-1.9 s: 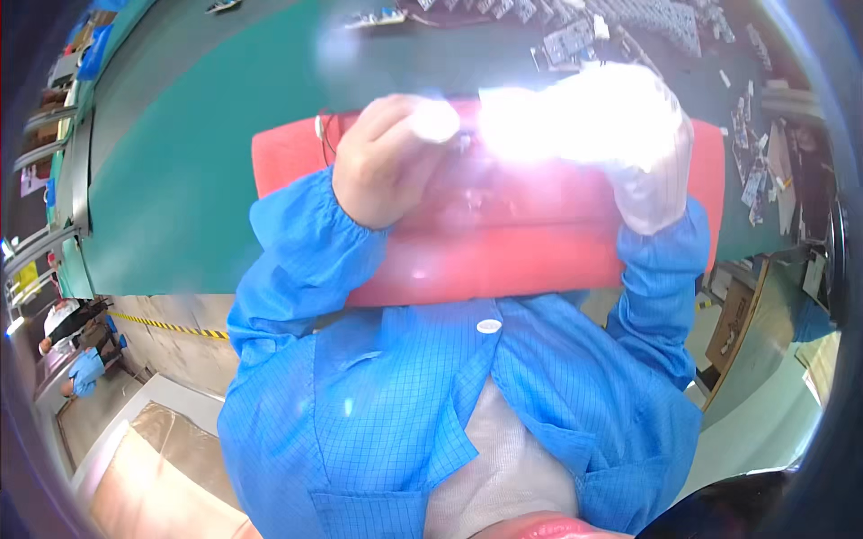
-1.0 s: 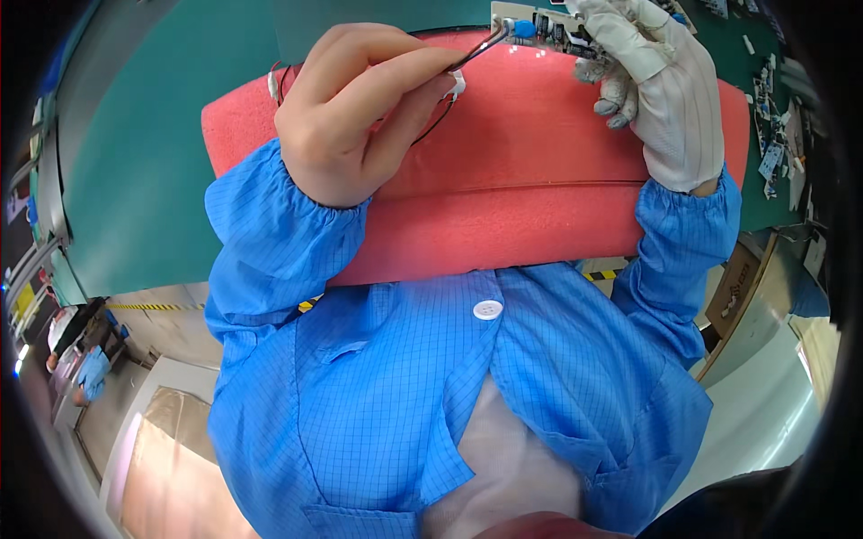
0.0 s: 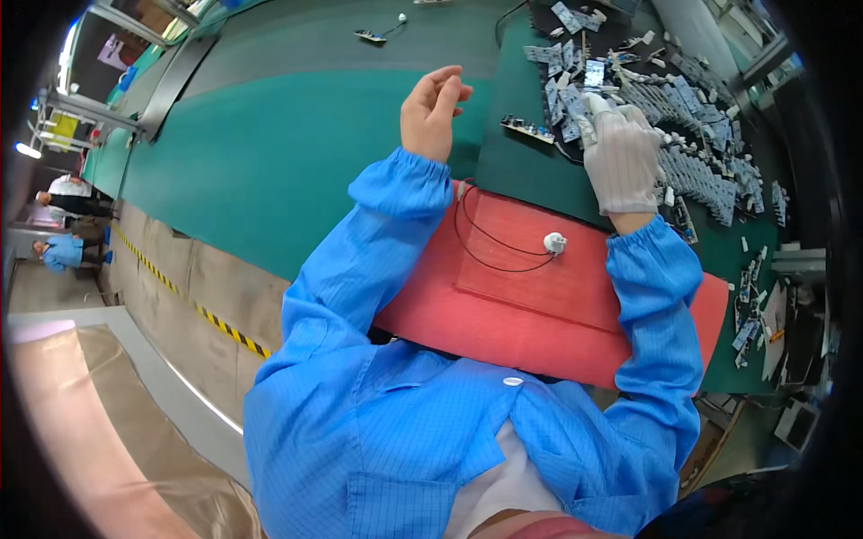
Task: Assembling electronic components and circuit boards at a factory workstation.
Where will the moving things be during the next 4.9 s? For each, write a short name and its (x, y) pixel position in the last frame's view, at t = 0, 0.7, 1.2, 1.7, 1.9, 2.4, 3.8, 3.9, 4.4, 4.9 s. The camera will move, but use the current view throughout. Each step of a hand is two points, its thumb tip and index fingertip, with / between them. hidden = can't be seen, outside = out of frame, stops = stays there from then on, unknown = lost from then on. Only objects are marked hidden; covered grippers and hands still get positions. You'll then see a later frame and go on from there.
LED circuit board with wire lead: (588, 129) (626, 225) (618, 264) (625, 239) (622, 230) (622, 222) (486, 98) (497, 109) (461, 102) (476, 67)
bunch of LED circuit boards: hidden hidden hidden hidden hidden hidden (760, 177) (754, 172) (740, 176) (720, 175)
left hand: (454, 79)/(456, 68) (564, 224)/(575, 213) (548, 250)/(560, 234) (560, 239)/(571, 229) (555, 241)/(566, 228) (558, 241)/(567, 232) (468, 118)/(468, 116) (470, 115)/(473, 116) (438, 105)/(447, 103) (433, 75)/(450, 79)
right hand: (589, 128)/(594, 107) (663, 231)/(636, 214) (631, 264)/(651, 236) (649, 240)/(637, 234) (649, 222)/(639, 236) (655, 226)/(642, 223) (770, 181)/(774, 186) (762, 168)/(771, 180) (760, 175)/(769, 184) unknown

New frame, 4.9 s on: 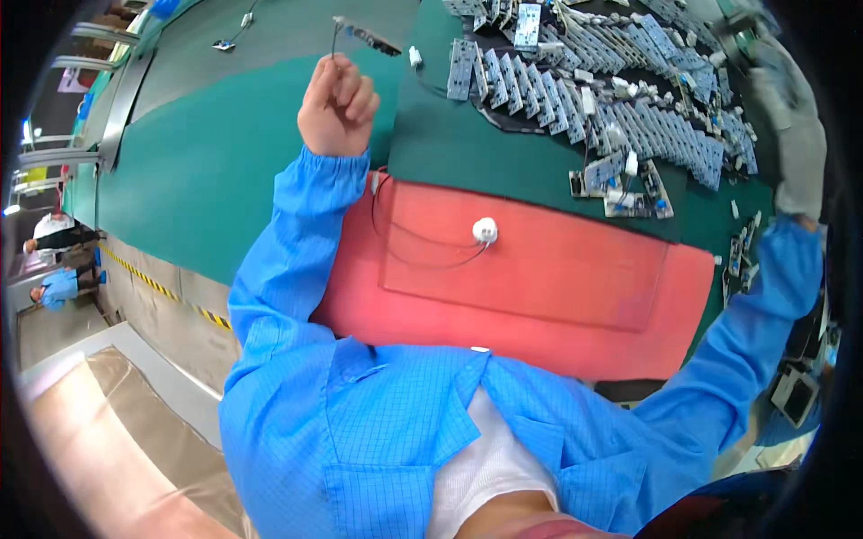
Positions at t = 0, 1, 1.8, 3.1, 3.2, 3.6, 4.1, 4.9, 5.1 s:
LED circuit board with wire lead: (371, 39) (551, 148) (559, 206) (541, 201) (535, 201) hidden hidden hidden hidden
LED circuit board with wire lead: hidden (504, 192) (504, 192) hidden hidden (500, 187) (552, 164) (555, 210) (549, 202)
bunch of LED circuit boards: (707, 127) (528, 153) (522, 147) stops
left hand: (323, 61)/(341, 61) (467, 134)/(486, 160) (466, 193)/(488, 185) (467, 196)/(481, 186) (461, 184)/(475, 172) (322, 27)/(332, 18) (478, 161)/(489, 148) (478, 202)/(483, 189) (475, 202)/(482, 187)

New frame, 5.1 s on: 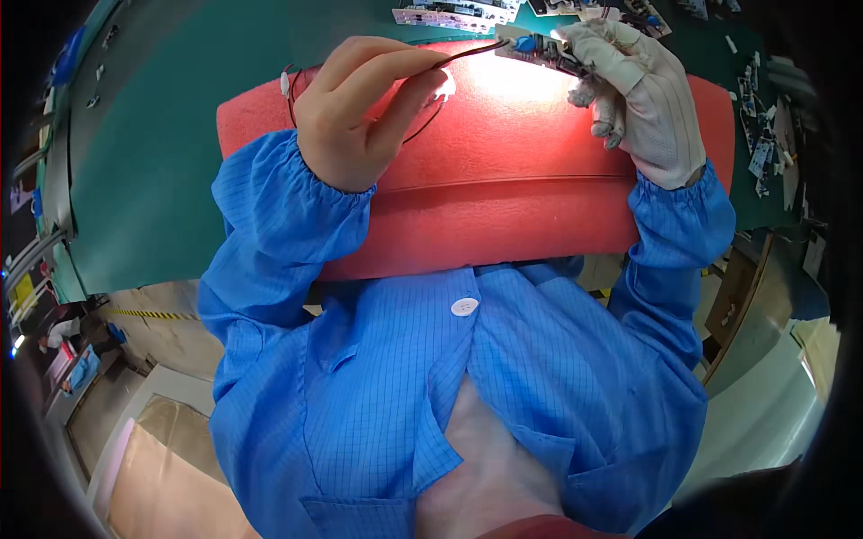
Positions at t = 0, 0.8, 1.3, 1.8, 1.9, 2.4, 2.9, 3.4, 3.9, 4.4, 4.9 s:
LED circuit board with wire lead: (542, 50) (569, 61) hidden hidden hidden outside outside outside outside outside outside
LED circuit board with wire lead: hidden hidden (454, 24) (518, 15) (514, 21) (571, 15) (545, 51) (551, 26) (614, 78) (135, 20) hidden
left hand: (436, 79)/(439, 54) (519, 99)/(513, 59) outside outside (421, 10)/outside (479, 68)/(465, 50) (440, 68)/(435, 52) (433, 71)/(433, 50) (576, 79)/(576, 75) (121, 40)/(131, 30) (96, 104)/(89, 113)
right hand: (593, 39)/(570, 38) (639, 37)/(590, 29) (497, 28)/(497, 4) (550, 15)/outside (561, 20)/(546, 7) (598, 50)/outside (601, 34)/(574, 25) (595, 9)/(588, 36) (630, 75)/(619, 46) (222, 6)/outside outside

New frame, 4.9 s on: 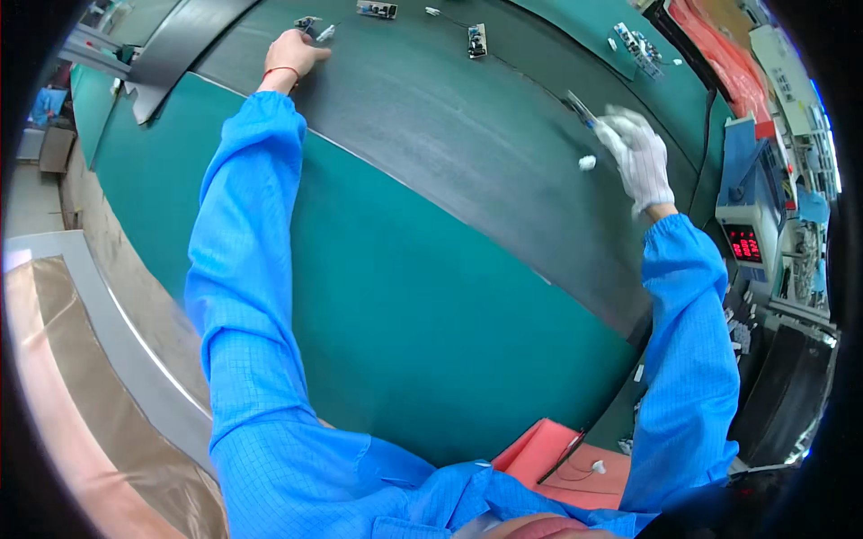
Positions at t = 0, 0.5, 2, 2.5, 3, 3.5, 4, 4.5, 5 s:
LED circuit board with wire lead: (306, 26) outside hidden hidden hidden hidden hidden hidden hidden
LED circuit board with wire lead: (581, 109) (489, 54) hidden hidden hidden hidden hidden hidden hidden
black plastic sheet: (182, 47) (182, 47) (182, 47) (187, 57) (182, 61) (258, 90) (476, 251) (473, 212) (542, 328)
left hand: (326, 41)/(305, 32) (359, 2)/(337, 6) outside (200, 69)/(153, 93) (157, 104)/(148, 111) (153, 175)/(156, 164) (269, 255)/(266, 226) (323, 235)/(325, 214) (420, 337)/(405, 316)
right hand: (599, 131)/(604, 120) (482, 32)/(490, 35) (628, 199)/(643, 152) (551, 408)/(580, 361) (481, 396)/(502, 360) (472, 378)/(486, 345) (512, 521)/(505, 510) (567, 525)/(570, 517) (578, 507)/(581, 500)

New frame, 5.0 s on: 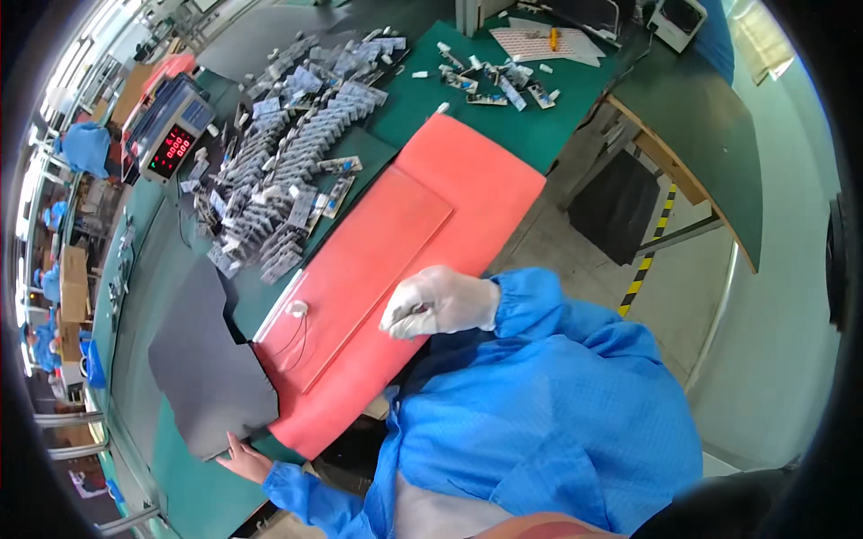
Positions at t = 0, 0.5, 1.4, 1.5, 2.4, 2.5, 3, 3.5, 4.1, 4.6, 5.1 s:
black plastic sheet: (212, 364) (185, 324) stops
LED circuit board with wire lead: (338, 197) (338, 197) (338, 197) (336, 194) (274, 245) (268, 265) (282, 289) (283, 296) (288, 301) stops
left hand: (233, 436)/(214, 440) (218, 367)/(195, 360) (277, 269)/(269, 254) (303, 240)/(299, 223) (266, 258)/(271, 256) (261, 280)/(266, 280) (275, 306)/(279, 303) (272, 318)/(273, 307) (273, 314)/(274, 305) stops
right hand: (401, 338)/(394, 329) (404, 192)/(393, 176) (369, 169)/(345, 145) (367, 173)/(347, 146) (292, 248)/(286, 229) (285, 270)/(289, 252) (291, 274)/(288, 285) (304, 290)/(280, 272) (307, 299)/(288, 284) stops

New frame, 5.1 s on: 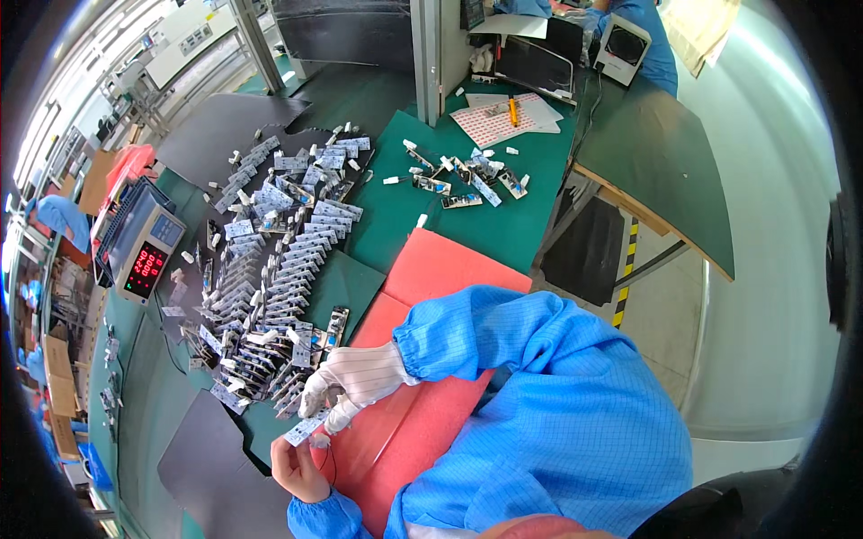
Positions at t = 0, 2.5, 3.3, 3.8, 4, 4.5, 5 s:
LED circuit board with wire lead: (307, 427) (316, 411) (331, 411) (228, 467) (227, 473) stops
LED circuit board with wire lead: (337, 326) hidden hidden (346, 317) (349, 322) (376, 351) (373, 391)
left hand: (301, 435)/(298, 431) (321, 442)/(309, 435) (345, 431)/(329, 424) (240, 497)/(229, 487) (247, 491)/(232, 483) (330, 412)/(313, 386) (329, 421)/(334, 413)
right hand: (334, 428)/(311, 414) (325, 371)/(336, 369) (341, 349)/(347, 355) (350, 325)/(333, 316) (352, 337)/(339, 326) (366, 363)/(367, 364) (382, 407)/(330, 397)

